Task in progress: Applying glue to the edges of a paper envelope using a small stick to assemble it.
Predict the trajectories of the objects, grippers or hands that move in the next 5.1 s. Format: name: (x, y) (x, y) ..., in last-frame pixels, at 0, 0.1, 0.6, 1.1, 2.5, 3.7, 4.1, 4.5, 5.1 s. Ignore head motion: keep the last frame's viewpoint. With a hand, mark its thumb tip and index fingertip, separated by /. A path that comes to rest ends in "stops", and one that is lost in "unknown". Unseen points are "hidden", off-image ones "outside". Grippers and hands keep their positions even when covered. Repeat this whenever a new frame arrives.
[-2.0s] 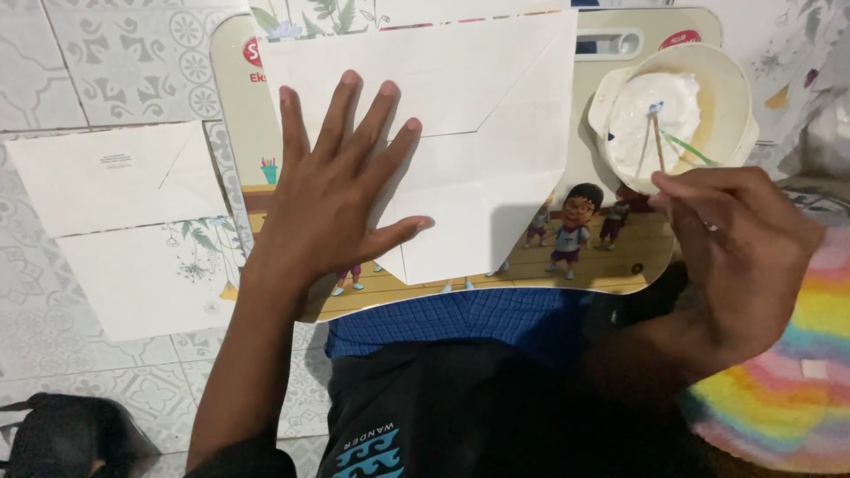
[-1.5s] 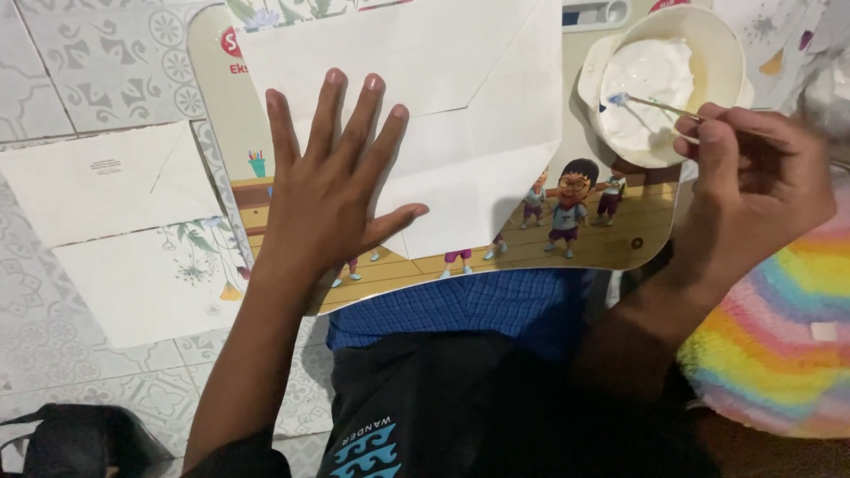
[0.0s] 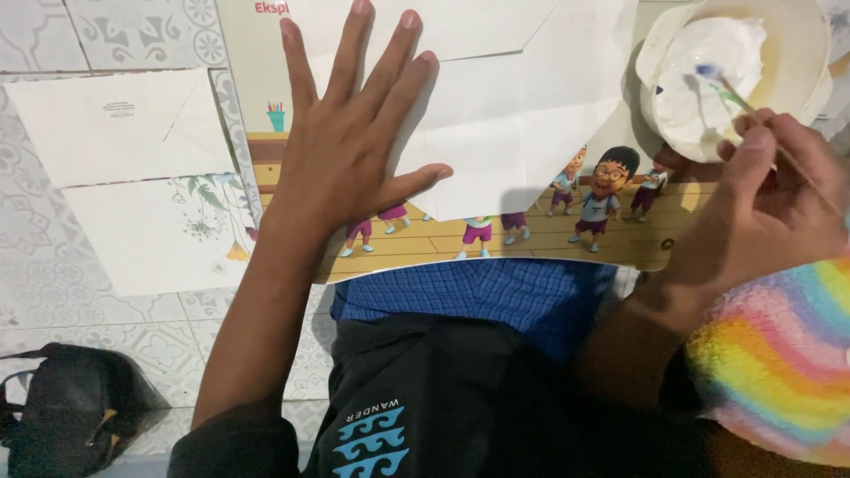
thin wooden glue stick with blue tip: (764, 129) (790, 123) (631, 220) (532, 281) (511, 266) (481, 264) (494, 264) (495, 262) (480, 266)
white paper envelope with open flap: (452, 60) (450, 60) (465, 61) stops
right hand: (766, 125)/(772, 112) (798, 142)/(814, 121) (578, 269)/(597, 269) (514, 279)/(517, 276) (507, 256)/(510, 264) (476, 263)/(480, 261) (489, 261)/(491, 262) (489, 259)/(491, 256) (472, 260)/(475, 260)

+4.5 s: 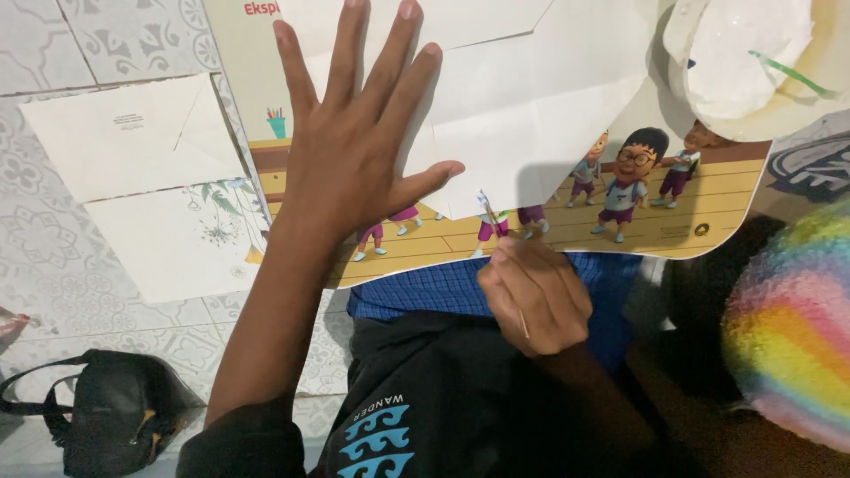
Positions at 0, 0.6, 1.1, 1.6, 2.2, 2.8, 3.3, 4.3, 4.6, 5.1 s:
thin wooden glue stick with blue tip: (505, 260) (489, 266) (514, 241) (511, 253) (492, 263) (542, 214) (539, 234) (563, 239) (523, 255) (573, 236)
right hand: (499, 257)/(499, 255) (481, 258)/(482, 260) (503, 247)/(509, 246) (503, 245)/(508, 248) (487, 250)/(484, 254) (514, 217)/(526, 204) (510, 222)/(522, 214) (541, 223)/(554, 216) (500, 238)/(509, 231) (548, 215)/(564, 210)

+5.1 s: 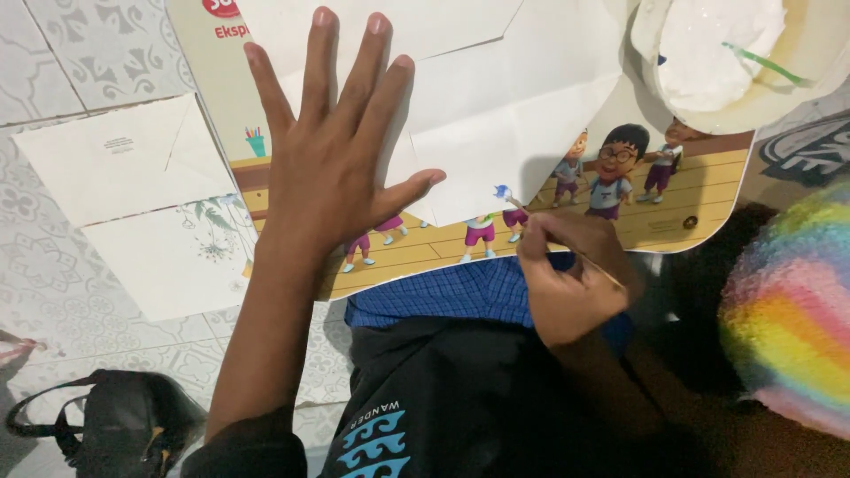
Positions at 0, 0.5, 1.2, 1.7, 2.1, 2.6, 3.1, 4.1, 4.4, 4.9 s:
thin wooden glue stick with blue tip: (558, 238) (575, 238) (523, 252) (555, 250) (542, 252) (517, 263) (518, 263) (540, 250) (537, 256) (532, 260)
right hand: (532, 218)/(547, 213) (543, 218)/(559, 215) (501, 231)/(512, 221) (540, 228)/(556, 221) (527, 226)/(538, 227) (507, 236)/(514, 237) (508, 234)/(512, 233) (528, 221)/(539, 221) (525, 226)/(537, 228) (517, 229)/(529, 237)

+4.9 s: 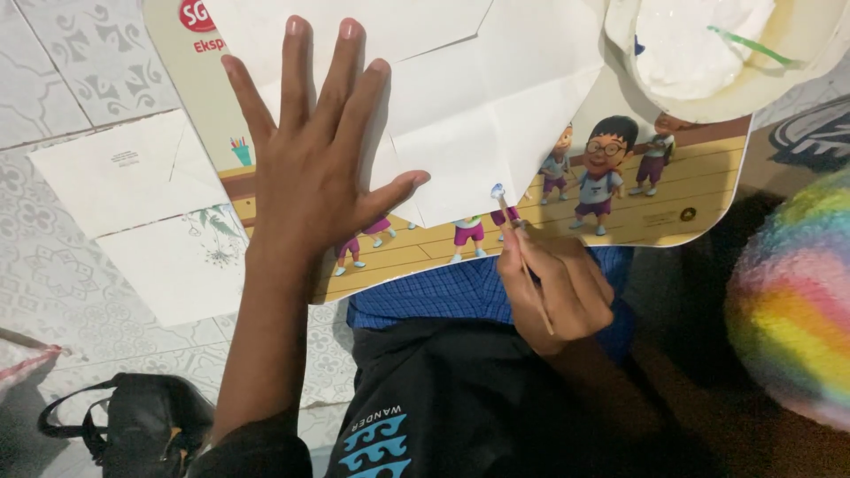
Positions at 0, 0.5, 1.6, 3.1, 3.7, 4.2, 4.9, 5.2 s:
thin wooden glue stick with blue tip: (525, 260) (529, 265) (500, 267) (485, 278) (490, 274) (466, 271) (477, 278) (467, 281)
right hand: (509, 229)/(520, 237) (516, 238)/(523, 245) (480, 241)/(484, 247) (470, 251)/(475, 256) (474, 251)/(483, 256) (455, 246)/(457, 248) (458, 253)/(465, 257) (450, 257)/(456, 262)

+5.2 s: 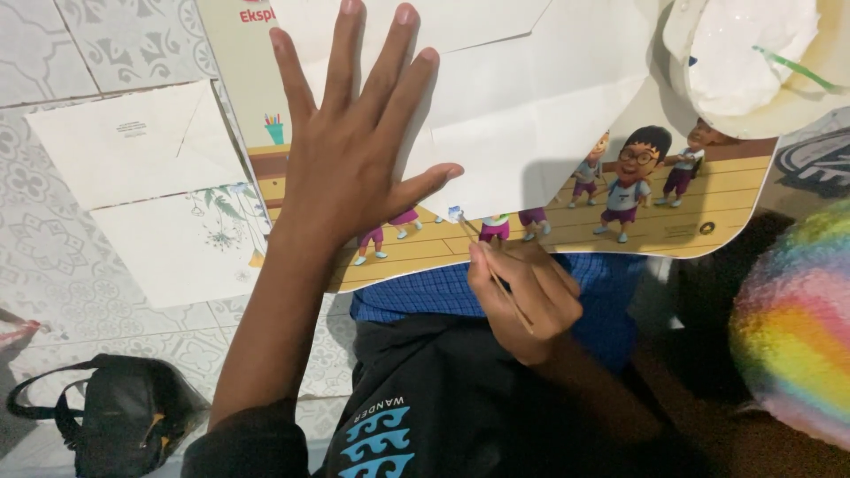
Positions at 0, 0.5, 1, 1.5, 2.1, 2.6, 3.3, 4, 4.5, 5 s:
thin wooden glue stick with blue tip: (494, 271) (507, 269) (545, 258) (541, 254) (514, 261) (523, 263) (540, 253) outside outside outside
white paper envelope with open flap: (467, 49) (466, 48) (464, 47) (462, 48) (461, 48) (462, 46) (462, 43) (436, 30) (430, 14) (429, 8)
left hand: (477, 162)/(435, 49) (476, 163)/(434, 48) (475, 156)/(432, 43) (472, 161)/(432, 46) (473, 160)/(430, 47) (474, 158)/(431, 44) (468, 158)/(429, 46) (437, 149)/(409, 34) (450, 125)/(400, 26) (438, 103)/(401, 12)
right hand: (477, 246)/(486, 251) (492, 244)/(499, 245) (530, 240)/(539, 247) (535, 224)/(541, 230) (499, 235)/(506, 241) (509, 236)/(515, 242) (531, 223)/(537, 228) outside outside (823, 32)/outside

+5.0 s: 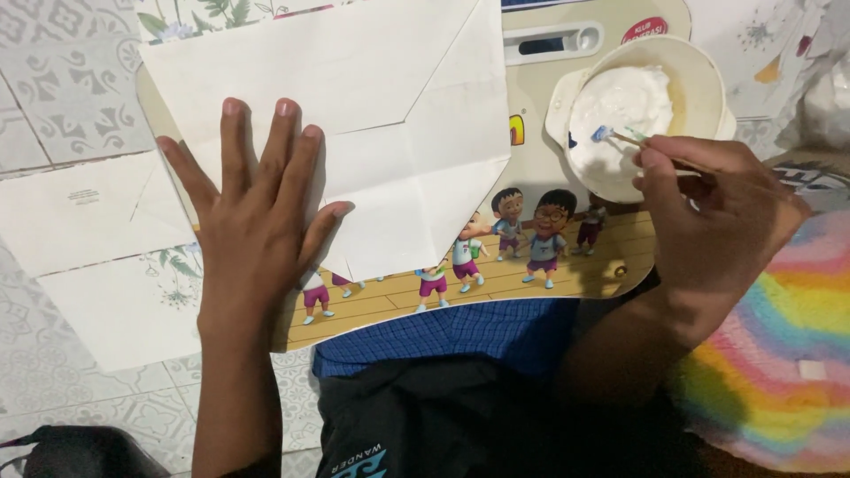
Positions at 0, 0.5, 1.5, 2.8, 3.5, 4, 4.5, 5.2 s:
thin wooden glue stick with blue tip: (671, 159) (668, 167) (603, 216) (515, 253) (509, 262) (510, 261) (513, 261) (515, 250)
left hand: (352, 197)/(314, 124) (353, 192)/(311, 119) (349, 188)/(312, 118) (339, 181)/(311, 120) stops
right hand: (648, 137)/(666, 133) (644, 149)/(658, 145) (633, 202)/(625, 214) (486, 243)/(497, 244) (475, 247)/(480, 251) (480, 252)/(483, 257) (487, 252)/(495, 262) (484, 233)/(490, 247)

